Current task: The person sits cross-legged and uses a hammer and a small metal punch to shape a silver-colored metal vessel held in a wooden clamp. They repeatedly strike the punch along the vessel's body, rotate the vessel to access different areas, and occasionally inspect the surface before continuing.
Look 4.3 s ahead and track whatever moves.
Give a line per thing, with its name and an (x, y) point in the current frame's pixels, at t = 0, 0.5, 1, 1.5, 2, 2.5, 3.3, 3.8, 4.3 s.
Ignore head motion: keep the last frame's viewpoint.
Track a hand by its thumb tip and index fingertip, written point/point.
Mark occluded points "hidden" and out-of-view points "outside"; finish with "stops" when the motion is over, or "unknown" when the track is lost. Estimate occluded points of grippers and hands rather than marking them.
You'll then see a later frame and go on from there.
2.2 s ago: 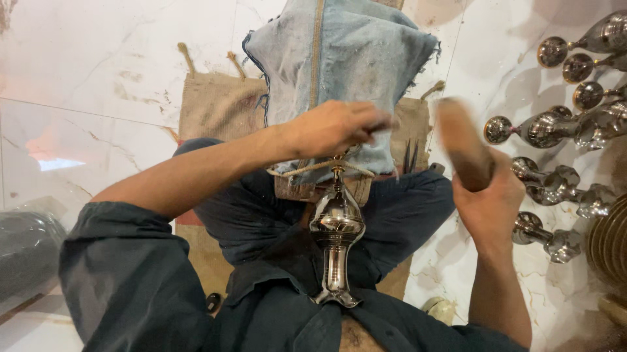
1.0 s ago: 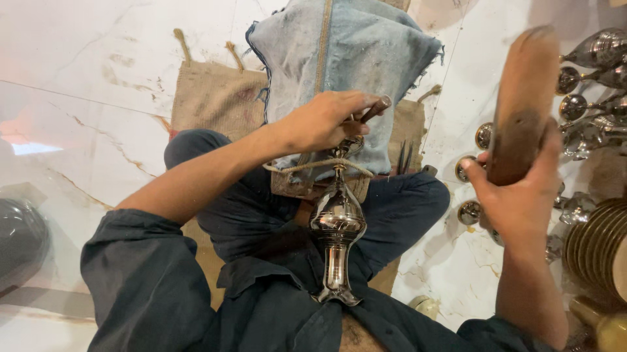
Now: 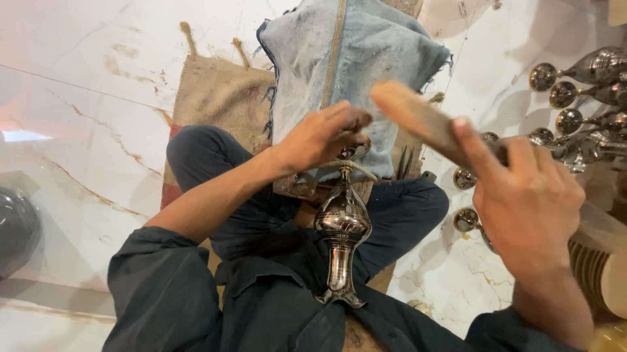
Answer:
silver metal vase: (343, 223) (343, 223) (343, 223) (343, 223) (343, 223) (340, 224) (334, 233) stops
wooden mallet stick: (465, 145) (456, 118) (444, 135) (438, 115) (441, 134) (396, 191) (386, 207) (463, 190) (487, 160)
small metal punch: (355, 125) (357, 116) (337, 124) (336, 119) (326, 130) (304, 155) (334, 133) (392, 141) (381, 135)
left hand: (362, 140)/(366, 117) (358, 134)/(366, 111) (349, 135)/(344, 121) (346, 133)/(347, 116) (341, 138)/(334, 129) (320, 160)/(305, 146) (357, 155)/(354, 128) (376, 154)/(407, 129) (371, 152)/(396, 128)
right hand: (485, 168)/(465, 126) (474, 153)/(474, 101) (464, 150)/(418, 114) (457, 140)/(427, 80) (448, 142)/(388, 111) (371, 221)/(383, 176) (362, 226)/(379, 195) (429, 205)/(472, 184) (454, 186)/(483, 148)

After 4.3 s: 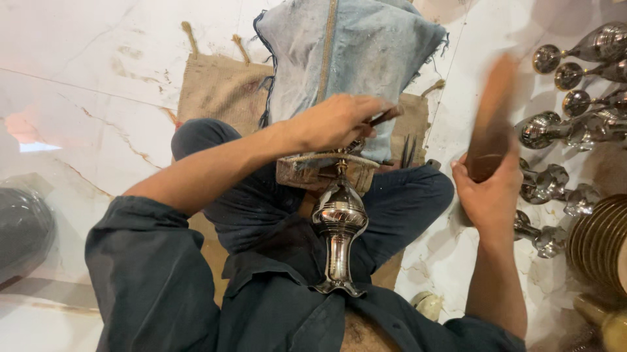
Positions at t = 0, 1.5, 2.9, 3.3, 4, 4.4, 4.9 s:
wooden mallet stick: (489, 137) (455, 133) (486, 74) (413, 100) (403, 155) (386, 191) (418, 209)
small metal punch: (380, 117) (354, 108) (337, 106) (328, 112) (297, 154) (301, 130) (373, 121)
left hand: (371, 135)/(394, 109) (361, 130)/(367, 102) (344, 125)/(346, 107) (339, 129)/(334, 112) (312, 150)/(298, 139) (317, 140)/(305, 121) (369, 140)/(382, 107)
right hand: (456, 166)/(484, 125) (476, 164)/(468, 114) (444, 125)/(486, 51) (436, 119)/(394, 70) (379, 195)/(396, 144) (369, 219)/(368, 188) (387, 203)/(397, 202)

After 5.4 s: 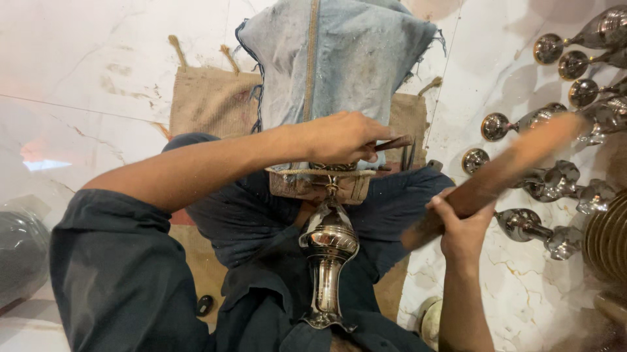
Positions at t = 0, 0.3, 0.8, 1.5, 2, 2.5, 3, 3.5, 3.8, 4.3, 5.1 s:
wooden mallet stick: (487, 184) (474, 166) (459, 169) (472, 140) (452, 160) (526, 133) (433, 124) (502, 87) (415, 106) (407, 119) (414, 117)
small metal punch: (390, 145) (388, 145) (375, 140) (371, 135) (362, 136) (358, 130) (338, 136) (337, 125) (328, 129) (310, 134) (305, 142)
left hand: (372, 159)/(399, 137) (370, 159)/(391, 140) (366, 158)/(388, 136) (360, 155)/(380, 129) (352, 153)/(369, 126) (355, 150)/(369, 121) (344, 155)/(347, 130) (341, 146)/(348, 121) (336, 148)/(337, 124) (329, 149)/(324, 131) (323, 151)/(314, 140)
right hand: (433, 198)/(474, 177) (438, 194)/(468, 164) (455, 198)/(484, 159) (455, 178)/(477, 134) (474, 191)/(471, 139) (466, 159)/(518, 117) (459, 150)/(436, 102) (448, 134)/(503, 76) (435, 131)/(437, 75) (440, 135)/(409, 95) (415, 109)/(363, 77)

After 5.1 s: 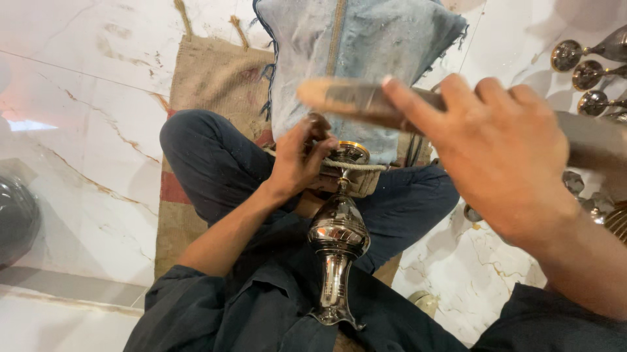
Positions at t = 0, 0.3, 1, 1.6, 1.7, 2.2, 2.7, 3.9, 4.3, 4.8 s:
silver metal vase: (339, 231) (339, 231) (342, 233) (316, 240) (319, 242) (332, 241) stops
wooden mallet stick: (441, 115) (415, 130) (402, 218) (387, 217) (369, 213) (381, 212) (434, 212) (477, 187) (485, 184) (501, 153)
small metal punch: (315, 129) (296, 122) (384, 140) (384, 147) (383, 149) (375, 133) (389, 139) (377, 143) (390, 146) (371, 144)
left hand: (333, 141)/(326, 128) (324, 133)/(319, 116) (363, 147)/(383, 135) (365, 154)/(388, 139) (362, 155)/(390, 139) (361, 149)/(378, 127) (380, 158)/(404, 127) (375, 162)/(396, 138) (374, 161)/(396, 142) (365, 161)/(382, 137)
right hand: (442, 107)/(393, 68) (428, 166)/(428, 121) (361, 255)/(378, 208) (351, 239)/(366, 194) (345, 244)/(352, 194) (354, 247)/(360, 196) (394, 217)/(426, 202) (463, 212)/(504, 178) (455, 198)/(499, 164) (474, 194)/(498, 142)

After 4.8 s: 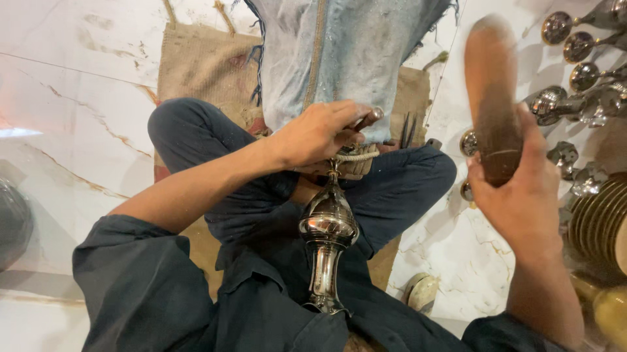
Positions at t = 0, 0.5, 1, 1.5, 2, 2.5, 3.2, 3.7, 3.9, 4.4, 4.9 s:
silver metal vase: (329, 224) (329, 224) (329, 224) (329, 224) (329, 224) (329, 224) (329, 224) (331, 220) (326, 221) (282, 249) (310, 97)
wooden mallet stick: (496, 117) (519, 118) (464, 106) (473, 86) (436, 101) (442, 124) (375, 192) stops
small metal punch: (364, 121) (366, 112) (354, 116) (343, 106) (335, 110) (328, 125) (292, 154) (414, 194) (376, 165) (382, 163) (384, 170)
left hand: (359, 140)/(375, 114) (363, 133)/(377, 102) (353, 135)/(362, 108) (348, 127)/(350, 102) (342, 130)/(339, 111) (335, 133)/(328, 116) (305, 165)/(314, 137) (316, 315)/(324, 272) (305, 305)/(321, 290) (246, 288)/(252, 285) (216, 95)/(237, 96)
right hand: (471, 166)/(492, 109) (475, 165)/(540, 119) (472, 144)/(476, 94) (473, 133)/(498, 67) (466, 130)/(429, 81) (461, 145)/(421, 100) (372, 223)/(392, 200) (409, 192)/(400, 177) (365, 160)/(361, 142) (349, 156)/(357, 150) (362, 169)/(369, 159)

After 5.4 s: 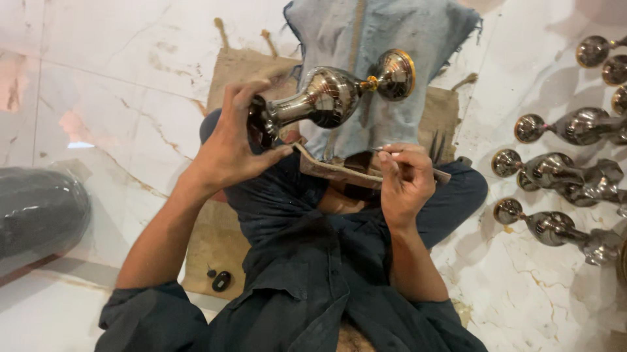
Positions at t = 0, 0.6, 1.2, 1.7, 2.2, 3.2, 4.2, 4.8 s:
small metal punch: (421, 169) (365, 146) (347, 133) (343, 135) (345, 143) (345, 144) (345, 150) (344, 143)
left hand: (288, 160)/(257, 83) (276, 164)/(291, 115) (274, 154)/(286, 125) (277, 165)/(277, 121) (289, 161)/(266, 118) (273, 162)/(277, 135) (300, 172)/(260, 125) (274, 163)/(281, 141)
right hand: (382, 156)/(396, 156) (326, 132)/(334, 135) (314, 126)/(333, 135) (311, 129)/(334, 141) (311, 133)/(331, 145) stops

